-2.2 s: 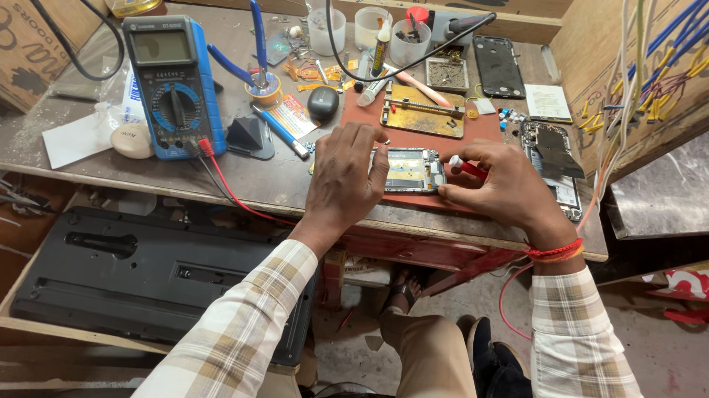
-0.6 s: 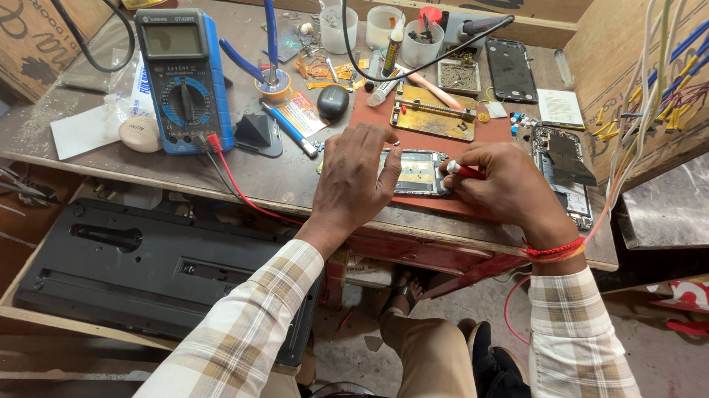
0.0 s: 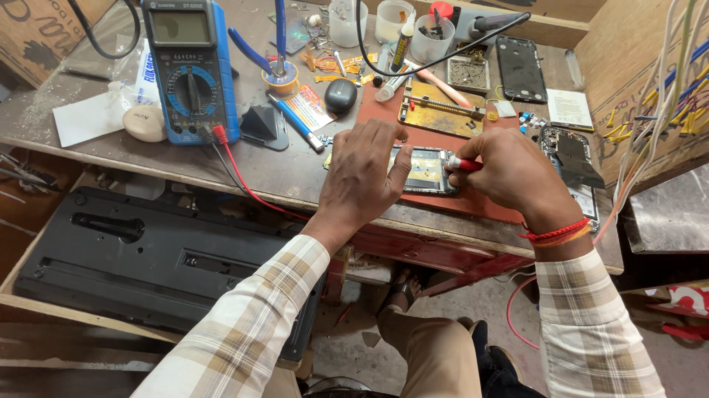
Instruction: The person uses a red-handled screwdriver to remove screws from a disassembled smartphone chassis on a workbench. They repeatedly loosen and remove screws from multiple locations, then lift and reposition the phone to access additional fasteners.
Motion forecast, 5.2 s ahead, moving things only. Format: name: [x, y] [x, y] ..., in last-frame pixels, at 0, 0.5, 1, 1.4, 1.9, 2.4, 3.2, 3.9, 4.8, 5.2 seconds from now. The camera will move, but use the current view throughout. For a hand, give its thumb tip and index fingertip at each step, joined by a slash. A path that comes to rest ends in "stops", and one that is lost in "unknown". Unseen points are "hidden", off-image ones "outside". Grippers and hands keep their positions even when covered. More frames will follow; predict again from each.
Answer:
red-handled screwdriver with white cap: [466, 165] [467, 166] [471, 159] [476, 158] [433, 154] [422, 152] [443, 134] [519, 128] [490, 127] [491, 127]
left hand: [408, 148]/[400, 139] [407, 148]/[400, 139] [401, 154]/[403, 144] [396, 156]/[403, 147] [395, 154]/[402, 138] [394, 152]/[403, 132] [405, 154]/[400, 150] [399, 160]/[394, 155] [424, 151]/[420, 105] [426, 150]/[421, 106]
right hand: [459, 178]/[459, 164] [457, 180]/[455, 166] [458, 179]/[461, 162] [457, 171]/[463, 155] [427, 162]/[428, 154] [422, 159]/[425, 152] [418, 139]/[417, 151] [535, 102]/[537, 103] [508, 117]/[520, 109] [510, 115]/[523, 109]

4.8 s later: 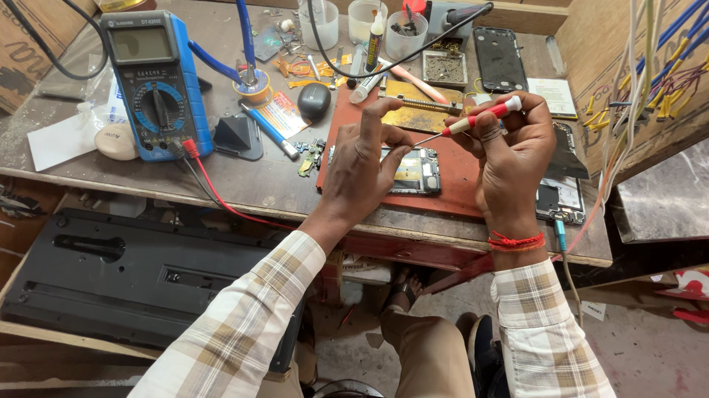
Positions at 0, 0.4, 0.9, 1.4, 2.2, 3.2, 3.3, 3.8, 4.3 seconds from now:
left hand: [407, 150]/[397, 104] [408, 149]/[398, 105] [408, 148]/[399, 106] [409, 145]/[396, 104] [409, 156]/[409, 108] [419, 150]/[422, 105] [418, 154]/[418, 105] [416, 149]/[413, 102] [412, 142]/[408, 96]
right hand: [487, 110]/[500, 101] [490, 108]/[503, 101] [488, 111]/[503, 102] [490, 110]/[505, 102] [486, 107]/[509, 107] [482, 108]/[504, 104] [482, 108]/[504, 104] [475, 109]/[497, 105] [467, 114]/[488, 107]

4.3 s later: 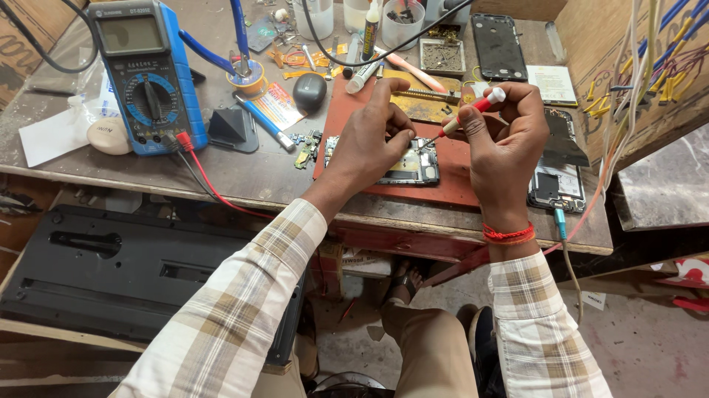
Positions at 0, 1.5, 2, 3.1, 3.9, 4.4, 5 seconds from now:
left hand: [410, 133]/[406, 86] [415, 143]/[411, 92] [422, 145]/[410, 96] [423, 146]/[408, 95] [419, 145]/[409, 93] stops
right hand: [465, 103]/[487, 95] [470, 101]/[493, 94] [471, 101]/[493, 97] [468, 102]/[491, 102] [466, 105]/[489, 101] [466, 104]/[488, 100] [448, 111]/[472, 81]

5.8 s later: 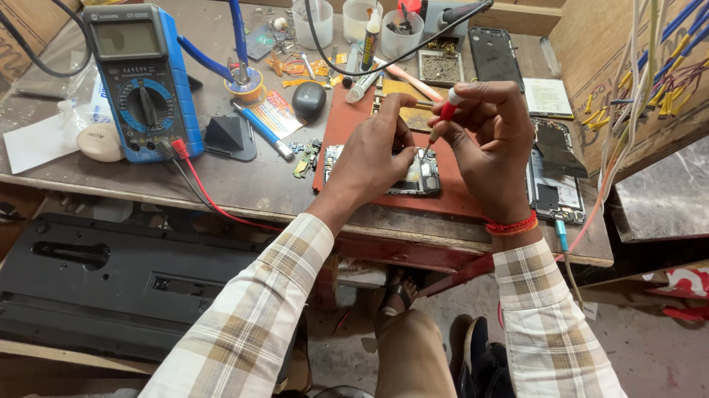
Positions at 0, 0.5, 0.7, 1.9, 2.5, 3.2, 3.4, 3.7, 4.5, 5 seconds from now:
right hand: [436, 120]/[461, 90] [421, 127]/[456, 87] [431, 127]/[460, 92] [428, 128]/[458, 94] [421, 134]/[461, 93] [445, 116]/[466, 96] [445, 116]/[477, 103] [444, 123]/[472, 104] [440, 119]/[469, 102] [439, 114]/[471, 106]

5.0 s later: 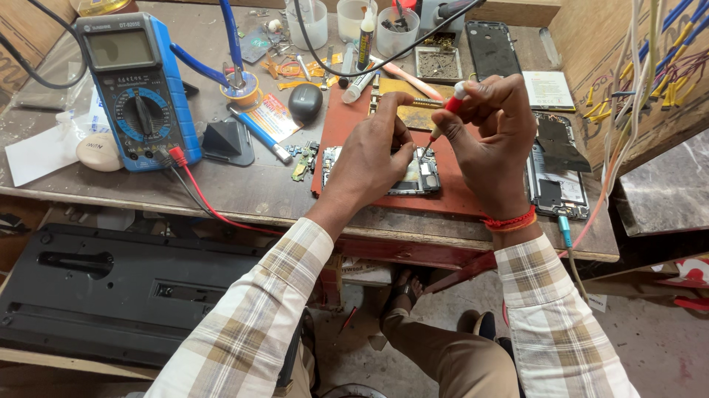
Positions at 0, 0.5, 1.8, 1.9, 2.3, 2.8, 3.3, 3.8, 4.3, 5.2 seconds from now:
red-handled screwdriver with white cap: [445, 115] [479, 102] [479, 101] [479, 102] [476, 103] [475, 110] [476, 109] [476, 109] [476, 110] [472, 115]
left hand: [409, 145]/[408, 102] [404, 137]/[410, 122] [408, 162]/[403, 158] [408, 162]/[405, 155] [415, 156]/[413, 152] [431, 155]/[428, 154] [430, 159]/[428, 157] [428, 156]/[425, 156] [424, 152]/[426, 159] [423, 160]/[420, 149]
right hand: [438, 111]/[470, 102] [478, 86]/[512, 78] [473, 85]/[510, 77] [473, 86]/[512, 76] [472, 86]/[510, 76] [480, 85]/[508, 78] [479, 86]/[509, 78] [482, 85]/[509, 76] [482, 86]/[509, 77] [469, 89]/[493, 82]

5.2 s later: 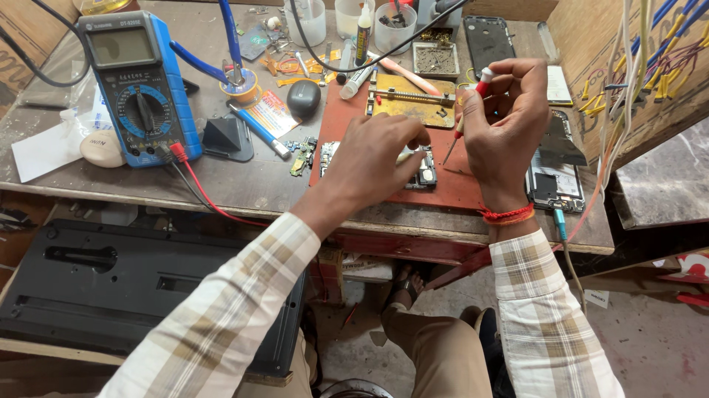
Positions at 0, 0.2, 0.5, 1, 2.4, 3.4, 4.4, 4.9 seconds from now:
red-handled screwdriver with white cap: [470, 111] [470, 111] [470, 111] [501, 88] [461, 153] [465, 160] [469, 177] [460, 181]
left hand: [422, 155]/[419, 144] [430, 179]/[418, 156] [429, 183]/[422, 169] [408, 193]/[413, 149] [404, 196]/[418, 180] [409, 197]/[419, 189] [418, 195]/[423, 185] [416, 196]/[425, 185]
right hand: [466, 85]/[491, 77] [472, 83]/[492, 75] [473, 84]/[494, 76] [491, 78]/[505, 65] [438, 179]/[445, 168] [451, 166]/[450, 154] [446, 183]/[443, 173] [443, 185]/[444, 174]

